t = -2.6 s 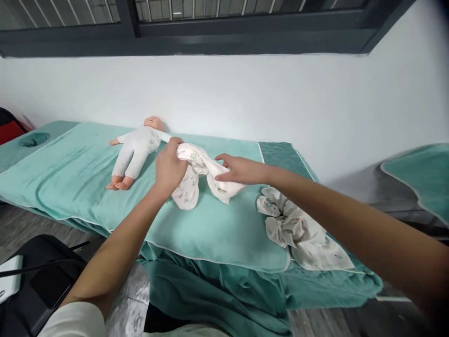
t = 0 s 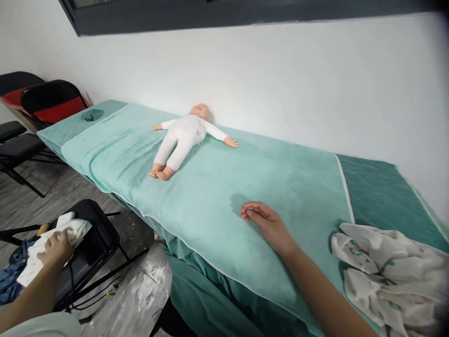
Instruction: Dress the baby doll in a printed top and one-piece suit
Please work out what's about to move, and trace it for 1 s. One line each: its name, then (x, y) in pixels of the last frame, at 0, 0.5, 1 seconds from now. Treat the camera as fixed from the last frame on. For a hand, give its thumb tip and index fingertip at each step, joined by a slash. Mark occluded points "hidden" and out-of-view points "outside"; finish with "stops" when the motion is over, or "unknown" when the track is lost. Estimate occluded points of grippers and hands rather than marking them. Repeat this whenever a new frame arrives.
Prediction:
cream baby garment with pale green print: (55, 245) (67, 244) (68, 254)
left hand: (73, 241)/(70, 233) (78, 247)/(79, 244) (110, 234)/(106, 218)
right hand: (246, 209)/(243, 208) (252, 207)/(249, 205) (300, 231)/(299, 218)

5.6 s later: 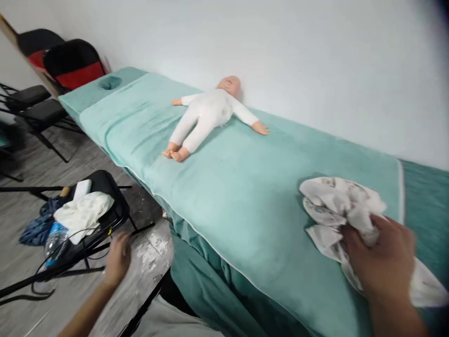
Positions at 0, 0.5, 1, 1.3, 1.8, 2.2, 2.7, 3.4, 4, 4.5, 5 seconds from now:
white printed long-sleeved baby top: hidden (307, 191) (363, 196) (338, 193) (343, 191) (338, 197) (319, 196) (314, 196) (328, 213) (394, 235) (295, 201)
white baby garment with teal print: hidden (297, 199) (303, 191) (292, 192) (302, 210) (307, 196) outside outside stops
left hand: (127, 243)/(129, 234) (296, 176)/(284, 153) (294, 171)/(284, 158) (279, 163)/(275, 155) (282, 161)/(276, 161) (286, 165)/(280, 167) (287, 161)/(284, 167) (300, 160)/(282, 167) (347, 183)/(359, 157) (303, 141)/(327, 137) (254, 140)/(257, 135)

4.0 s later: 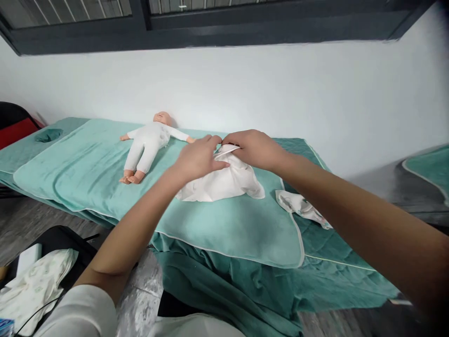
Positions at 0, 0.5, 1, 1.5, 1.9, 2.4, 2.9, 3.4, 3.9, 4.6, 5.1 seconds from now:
white printed long-sleeved baby top: (223, 180) (241, 177) (223, 183) (220, 186) (220, 174) (220, 174) (221, 171) stops
left hand: (220, 161)/(219, 147) (189, 147)/(202, 142) (183, 153)/(186, 149) (208, 164)/(205, 156) (211, 155)/(205, 147) (211, 159)/(203, 153) (212, 183)/(209, 174) (182, 163)/(178, 156) (173, 156)/(171, 151) (183, 158)/(183, 156) (183, 168)/(179, 169)
right hand: (232, 150)/(222, 151) (291, 154)/(272, 155) (257, 158)/(252, 156) (225, 168)/(233, 160) (226, 158)/(230, 149) (224, 161)/(228, 155) (233, 192)/(236, 198) (205, 172)/(205, 167) (200, 160)/(202, 154) (199, 163)/(197, 156) (201, 160)/(197, 156)

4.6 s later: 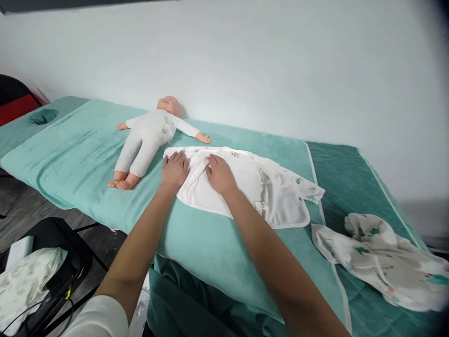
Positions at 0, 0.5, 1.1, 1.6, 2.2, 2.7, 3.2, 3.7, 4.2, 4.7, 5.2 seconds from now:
white printed long-sleeved baby top: (239, 185) (240, 185) (242, 186) (247, 185) (250, 185) (243, 187) (246, 186) (244, 186) (244, 186) (236, 183) (231, 181)
left hand: (188, 160)/(188, 155) (186, 172)/(181, 173) (218, 197)/(226, 189) (215, 201)/(218, 199) (219, 200)/(220, 197) (198, 185)/(199, 192) (201, 193)/(206, 189) (196, 192)/(200, 189) (205, 193)/(211, 190) (278, 188)/(274, 177) (271, 197)/(268, 200)
right hand: (208, 167)/(205, 158) (210, 164)/(206, 158) (209, 168)/(214, 160) (220, 164)/(223, 163) (231, 162)/(229, 160) (224, 151)/(218, 154) (200, 168)/(199, 156) (195, 163)/(197, 152) (284, 168)/(281, 167) (283, 173)/(290, 173) (266, 175)/(260, 166)

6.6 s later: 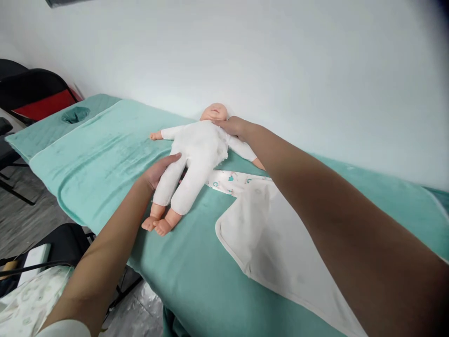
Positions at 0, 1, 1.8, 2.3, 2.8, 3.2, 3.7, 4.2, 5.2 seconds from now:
white printed long-sleeved baby top: (281, 239) (281, 239) (264, 221) (263, 222) (265, 226) (263, 222) (268, 225) (272, 226) (325, 258)
baby doll: (200, 150) (361, 254) (387, 278) (406, 281) (398, 277) (402, 281) (372, 250) (366, 250) (353, 251)
left hand: (182, 153)/(190, 169) (311, 228)/(304, 233) (256, 189)/(256, 195) (245, 185)/(247, 188) (264, 191)/(263, 196) (253, 188)/(248, 189) (265, 194)/(263, 196) (282, 189)/(279, 195) (392, 211)/(385, 215)
right hand: (212, 118)/(218, 121) (358, 174)/(373, 159) (274, 193)/(269, 178) (282, 203)/(286, 197) (274, 199)/(281, 196) (305, 195)/(300, 185) outside/(433, 247) unknown

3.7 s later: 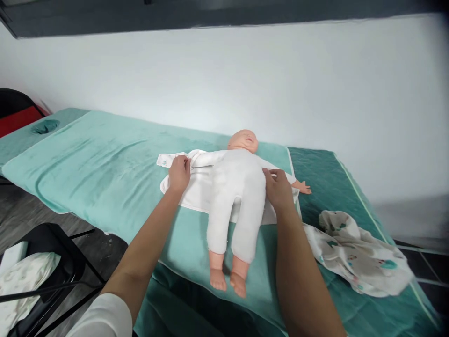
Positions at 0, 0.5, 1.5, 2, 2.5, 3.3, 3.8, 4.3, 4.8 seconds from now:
white printed long-sleeved baby top: (203, 185) (201, 183) (208, 181) (242, 193) (250, 197) (251, 188) (252, 183) stops
baby doll: (239, 178) (233, 177) (220, 176) (216, 177) (212, 171) stops
left hand: (188, 160)/(188, 162) (195, 155)/(193, 158) (216, 147)/(217, 150) (247, 150)/(248, 148) (259, 164)/(266, 161) (242, 160)/(248, 160) (242, 161)/(246, 162) (243, 164)/(246, 165) (241, 164)/(245, 158)

